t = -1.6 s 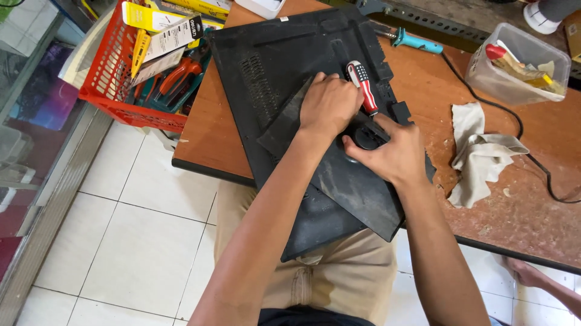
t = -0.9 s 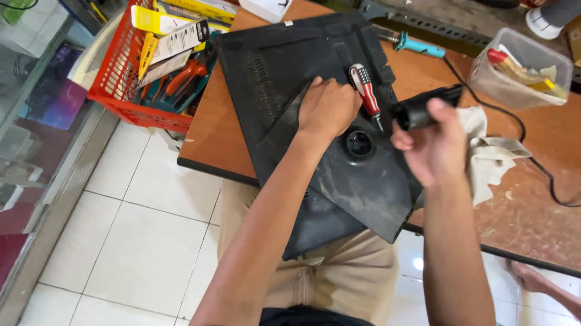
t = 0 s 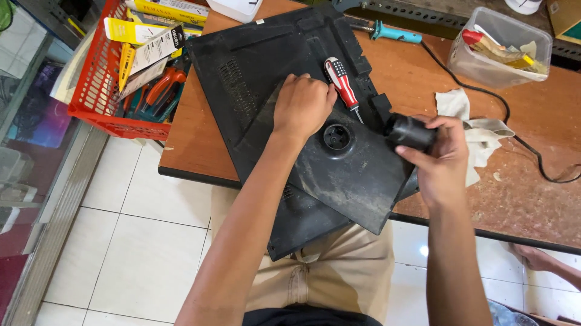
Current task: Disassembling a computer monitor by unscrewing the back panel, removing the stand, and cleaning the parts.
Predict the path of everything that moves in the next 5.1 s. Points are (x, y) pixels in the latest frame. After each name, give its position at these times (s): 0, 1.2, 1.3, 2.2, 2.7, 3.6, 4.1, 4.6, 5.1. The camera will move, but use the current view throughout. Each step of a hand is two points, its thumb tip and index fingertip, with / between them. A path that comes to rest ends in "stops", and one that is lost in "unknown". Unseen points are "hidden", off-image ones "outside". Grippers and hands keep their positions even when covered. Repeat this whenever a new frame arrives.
black cylindrical stand neck: (413, 134) (335, 77) (335, 73) (341, 89) (312, 114) (329, 122) (316, 118) (308, 120) (310, 114)
black rectangular stand base: (334, 156) (312, 134) stops
white cloth rag: (478, 136) (457, 143) (457, 142) (380, 128) (388, 131) (389, 126) (390, 129) stops
left hand: (333, 88)/(320, 106) (338, 73)/(342, 58) (331, 71)/(340, 59) (327, 86)/(341, 72) (299, 104)/(304, 99) (315, 79)/(326, 102) (291, 81)/(306, 98) (266, 85)/(284, 101) (299, 90)/(310, 101)
right hand: (400, 150)/(435, 127) (473, 140)/(471, 137) (475, 130)/(479, 135) (384, 130)/(371, 115) (348, 130)/(344, 125) (366, 116)/(356, 124) (334, 130)/(349, 111) (389, 127)/(379, 134) (325, 135)/(341, 107)

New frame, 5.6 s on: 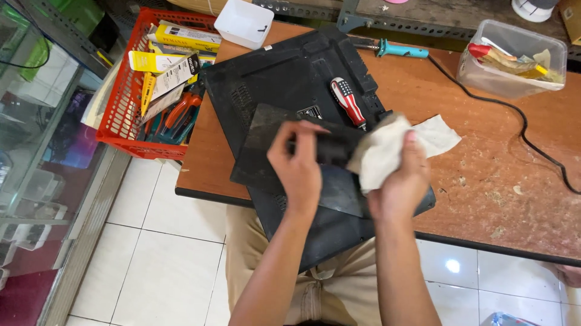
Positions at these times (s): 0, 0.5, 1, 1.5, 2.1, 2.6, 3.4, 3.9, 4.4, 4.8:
black cylindrical stand neck: (327, 148) (334, 142) (334, 143) (334, 146) (343, 148) (341, 137) (330, 138) (343, 147) (342, 140) (328, 143)
left hand: (315, 125)/(325, 135) (333, 122)/(334, 124) (320, 124)/(328, 133) (319, 124)/(331, 135) (332, 129)/(335, 136) (332, 118)/(330, 127) (329, 125)/(329, 121) (340, 138)/(344, 123) (338, 135)/(334, 117) (322, 135)/(321, 123)
right hand: (408, 132)/(399, 131) (351, 143)/(363, 115) (341, 156)/(354, 125) (343, 157)/(351, 129) (374, 136)/(359, 139) (418, 146)/(398, 158) (363, 156)/(366, 153) (372, 137)/(379, 131) (353, 171)/(361, 168) (398, 163)/(397, 167)

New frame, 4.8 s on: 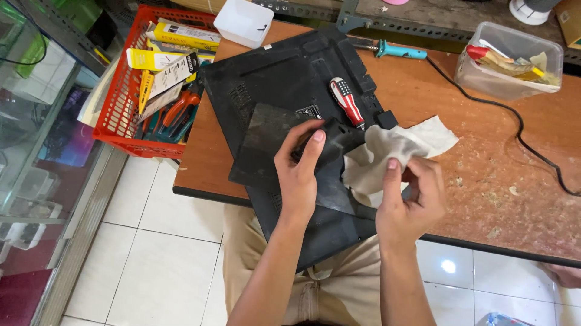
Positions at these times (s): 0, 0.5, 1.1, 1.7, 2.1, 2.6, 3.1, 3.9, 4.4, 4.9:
black cylindrical stand neck: (327, 142) (327, 149) (328, 151) (323, 154) (333, 157) (319, 138) (339, 135) (446, 138) (455, 135) (455, 135)
black rectangular stand base: (313, 161) (313, 161) (313, 161) (313, 161) (313, 161) (313, 161) (313, 161) (322, 165) (326, 93) (497, 114)
white cloth rag: (389, 156) (361, 158) (362, 156) (369, 163) (387, 157) (394, 161) (487, 165) stops
left hand: (321, 134)/(320, 122) (328, 135)/(328, 128) (333, 140)/(330, 136) (342, 149)/(338, 146) (335, 141)/(335, 144) (309, 124)/(314, 120) (351, 145)/(336, 119) (278, 155)/(243, 149) (237, 127)/(233, 116) (401, 122)/(394, 120)
right hand: (397, 163)/(395, 167) (347, 152)/(360, 133) (340, 163)/(350, 130) (346, 165)/(355, 138) (345, 171)/(356, 139) (350, 180)/(350, 161) (474, 150)/(491, 127) (435, 149)/(465, 140) (470, 181)/(452, 146) (538, 165)/(542, 144)

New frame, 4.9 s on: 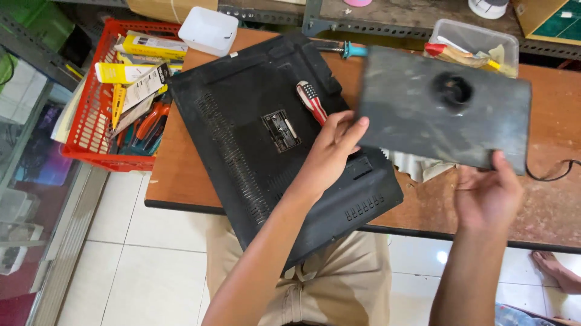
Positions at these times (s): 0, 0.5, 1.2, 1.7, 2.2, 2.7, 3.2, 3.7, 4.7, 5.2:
black cylindrical stand neck: (408, 132) (408, 132) (406, 136) (427, 152) (515, 116) (496, 115) (520, 108) (506, 116) (527, 121) (547, 128)
black rectangular stand base: (445, 109) (482, 142) (466, 132) (466, 132) (466, 132) (466, 132) (466, 132) (466, 132) (494, 131) (523, 131)
left hand: (359, 122)/(356, 119) (334, 152)/(334, 143) (340, 163)/(334, 152) (336, 163)/(336, 157) (338, 164)/(338, 159) stops
right hand: (495, 154)/(497, 133) (520, 179)/(524, 175) (393, 146)/(425, 140) (415, 166)/(421, 147) (511, 123)/(531, 112) (498, 120)/(524, 104) (524, 126)/(520, 119) (475, 118)/(506, 114) (494, 118)/(548, 112) (537, 121)/(539, 120)

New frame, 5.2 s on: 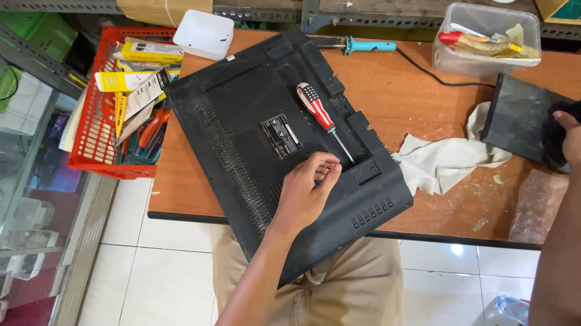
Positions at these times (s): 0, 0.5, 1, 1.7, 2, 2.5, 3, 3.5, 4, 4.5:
black cylindrical stand neck: (566, 118) (552, 112) stops
white cloth rag: (449, 158) (449, 158) (444, 159) (368, 205) (324, 214) (348, 219) (356, 211) (363, 205) (400, 245) (419, 173)
left hand: (336, 169)/(338, 166) (336, 168)/(335, 163) (337, 178)/(332, 169) (358, 225)/(354, 180) (289, 203)/(306, 183) (236, 208)/(242, 184) (336, 213)/(336, 214) (335, 222)/(336, 215) (360, 243)/(353, 232) (323, 114)/(313, 87)

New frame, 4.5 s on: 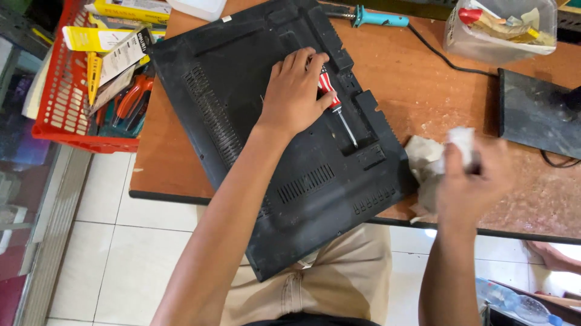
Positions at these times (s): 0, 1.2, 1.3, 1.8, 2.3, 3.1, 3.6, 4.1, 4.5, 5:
white cloth rag: (440, 163) (383, 113) (399, 124) (353, 99) (349, 96) (416, 135) (404, 131) (388, 111) (381, 107) (378, 104)
flag-patterned screwdriver: (329, 91) (326, 77) (326, 74) (316, 79) (320, 79) (233, 31) (163, 119) (171, 121) (170, 116) (168, 114)
left hand: (331, 93)/(324, 61) (334, 86)/(323, 48) (329, 76)/(321, 43) (331, 77)/(323, 60) (328, 79)/(319, 46) (185, 26)/(186, 11) (161, 86)/(161, 90) (176, 94)/(166, 82) (179, 94)/(171, 82) (179, 93)/(170, 82)
right hand: (450, 141)/(455, 137) (382, 134)/(382, 130) (379, 145)/(380, 142) (360, 123)/(358, 117) (355, 120)/(352, 107) (351, 124)/(348, 104) (323, 81)/(322, 60) (298, 43)/(300, 17) (311, 73)/(315, 45) (300, 50)/(302, 25)

